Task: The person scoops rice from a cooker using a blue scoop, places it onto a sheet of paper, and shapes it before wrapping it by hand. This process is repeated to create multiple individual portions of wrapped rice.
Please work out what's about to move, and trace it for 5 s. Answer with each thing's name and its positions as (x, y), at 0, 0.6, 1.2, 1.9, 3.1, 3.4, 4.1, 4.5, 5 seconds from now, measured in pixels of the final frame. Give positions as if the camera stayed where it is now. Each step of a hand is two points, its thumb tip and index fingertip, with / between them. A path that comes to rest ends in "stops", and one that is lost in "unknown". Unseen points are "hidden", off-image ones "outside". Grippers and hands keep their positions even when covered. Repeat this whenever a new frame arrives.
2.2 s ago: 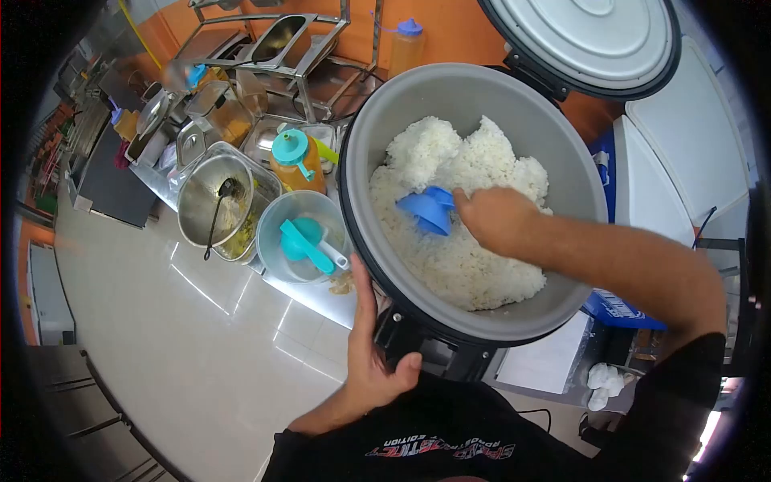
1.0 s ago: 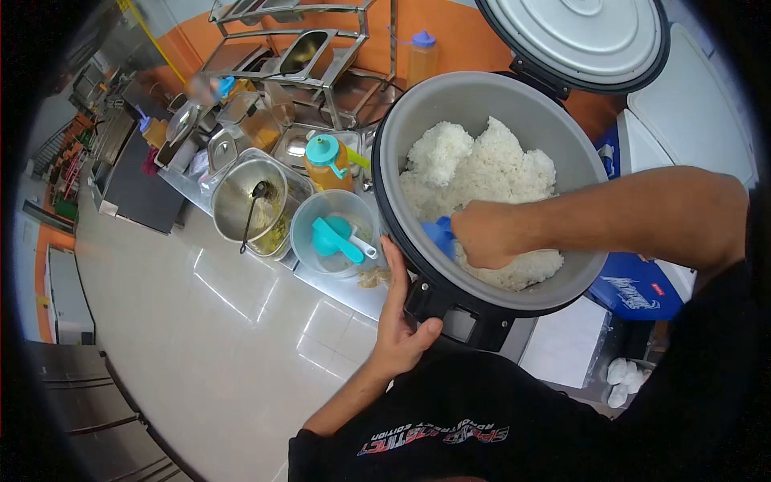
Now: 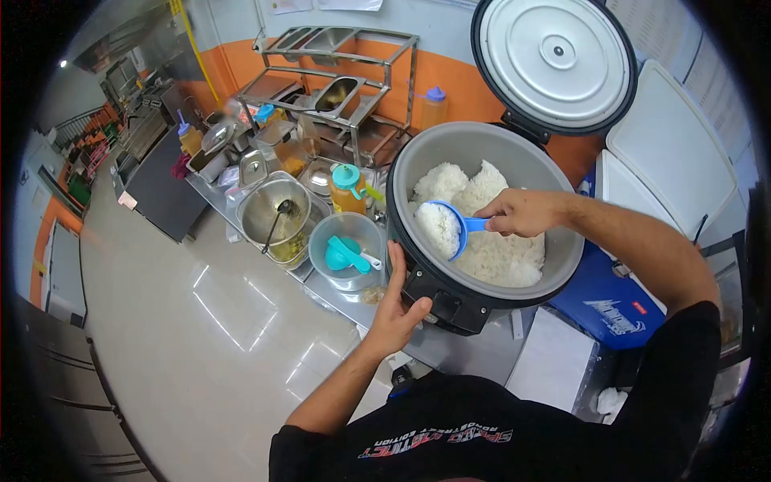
blue plastic rice scoop: (455, 228) (431, 240) (455, 234) (431, 243) (595, 370) (590, 380) (644, 286) (461, 230) (431, 231)
dome-shaped portion of white rice: (436, 229) (436, 232) (436, 234) hidden (600, 358) (593, 371) (642, 267) (446, 229) (417, 229)
right hand: (491, 226)/(480, 230) (457, 243)/(463, 249) (491, 232)/(474, 235) (453, 251)/(460, 251) (596, 386)/(585, 381) (586, 398)/(584, 394) (661, 303)/(640, 305) (487, 237)/(489, 249) (462, 245)/(470, 251)

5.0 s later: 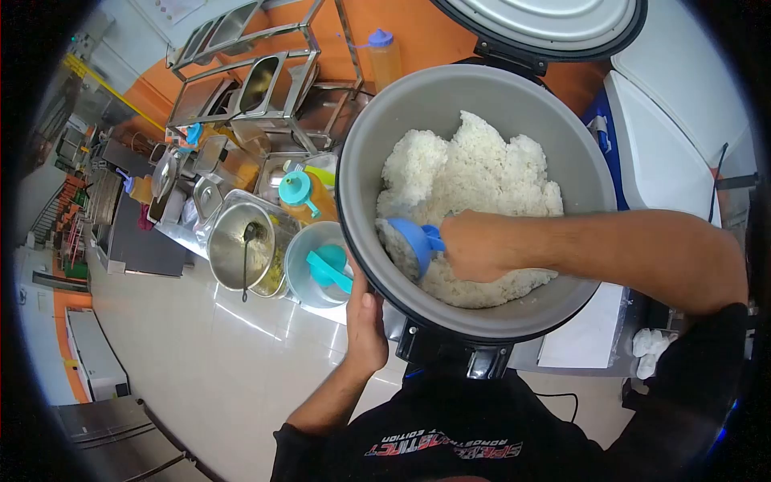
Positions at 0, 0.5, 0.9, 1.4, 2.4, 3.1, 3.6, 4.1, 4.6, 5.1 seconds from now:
blue plastic rice scoop: (417, 243) (410, 242) (400, 240) (461, 215) (615, 321) (602, 327) (597, 330) (600, 326) (604, 329) (642, 324)
dome-shaped portion of white rice: (398, 247) (390, 240) (382, 235) (431, 209) hidden hidden hidden hidden hidden (595, 327)
left hand: (362, 290)/(361, 248) (382, 289)/(352, 246) (382, 290)/(347, 243) (376, 287)/(346, 246) (562, 351)/(569, 336) (562, 366)/(573, 355) (560, 379)/(579, 361) (562, 379)/(580, 360) (562, 380)/(579, 363) (556, 359)/(563, 352)
right hand: (462, 255)/(474, 256) (453, 255)/(466, 259) (442, 260)/(460, 261) (511, 227)/(480, 211) (613, 341)/(618, 331) (602, 343)/(604, 341) (603, 345)/(604, 333) (603, 340)/(605, 332) (605, 345)/(608, 333) (632, 344)/(644, 333)

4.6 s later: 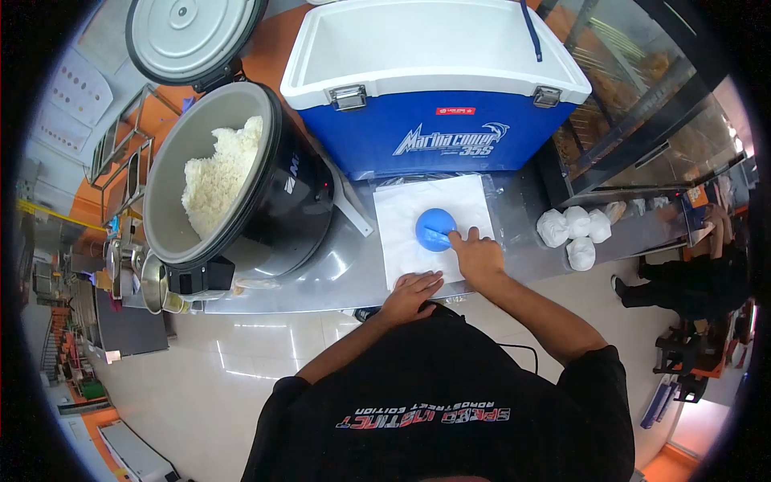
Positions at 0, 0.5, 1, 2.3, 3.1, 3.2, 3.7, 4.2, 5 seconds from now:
blue plastic rice scoop: (438, 231) (523, 207) (529, 208) (529, 208) (529, 208) (529, 208) (529, 208) (524, 203) (444, 236)
left hand: (433, 306)/(443, 280) (408, 285)/(413, 275) (402, 284)/(403, 278) (407, 287)/(412, 275) (434, 267)/(434, 256) (430, 257)/(429, 250) (416, 259)/(414, 259) (418, 279)/(426, 270) (417, 282)/(424, 273)
right hand: (460, 248)/(459, 234) (526, 235)/(536, 216) (485, 270)/(482, 265) (495, 282)/(488, 266) (500, 243)/(498, 240) (497, 241)/(495, 233) (491, 243)/(490, 241) (526, 228)/(534, 212) (479, 248)/(467, 228)

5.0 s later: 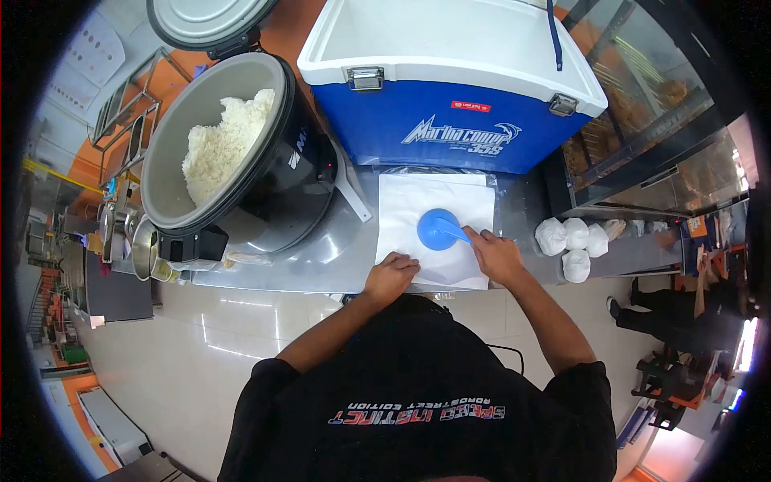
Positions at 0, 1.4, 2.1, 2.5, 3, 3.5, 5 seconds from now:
blue plastic rice scoop: (443, 230) (510, 218) stops
white wrapping paper sheet: (435, 231) (442, 224) stops
left hand: (411, 273)/(418, 265) (424, 248)/(415, 243) (455, 260)/(449, 251) (466, 253)/(462, 249) (474, 252)/(468, 250) (472, 246)/(469, 247) (475, 252)/(470, 250)
right hand: (477, 247)/(467, 225) (486, 259)/(485, 255) (483, 250)/(483, 247) (482, 244)/(492, 228) (482, 246)/(493, 227) (483, 248)/(490, 233) (486, 250)/(490, 240)

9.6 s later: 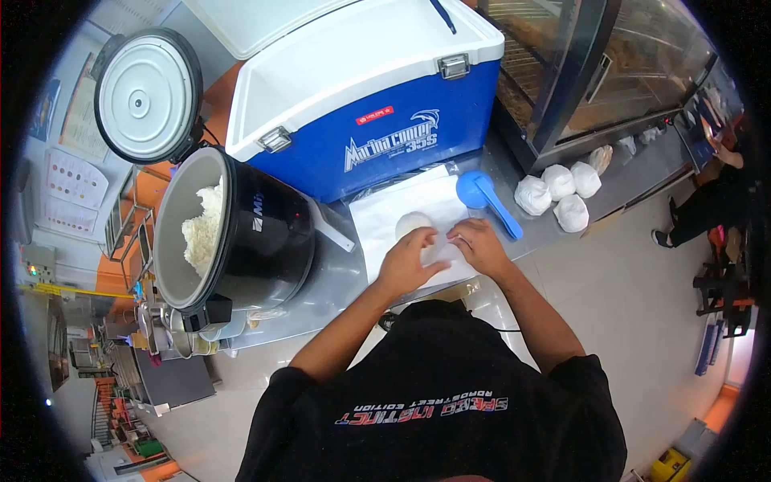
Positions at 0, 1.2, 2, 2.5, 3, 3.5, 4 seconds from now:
left hand: (442, 253)/(436, 234) (390, 227)/(386, 227) (398, 194)/(394, 183) (402, 212)/(398, 208) (399, 224)/(402, 214) (395, 222)/(395, 210) (394, 217)/(396, 210)
right hand: (452, 241)/(454, 235) (433, 258)/(422, 247) (420, 257)/(410, 237) (419, 252)/(410, 233) (426, 217)/(413, 202) (430, 194)/(430, 191) (429, 221)/(428, 198)

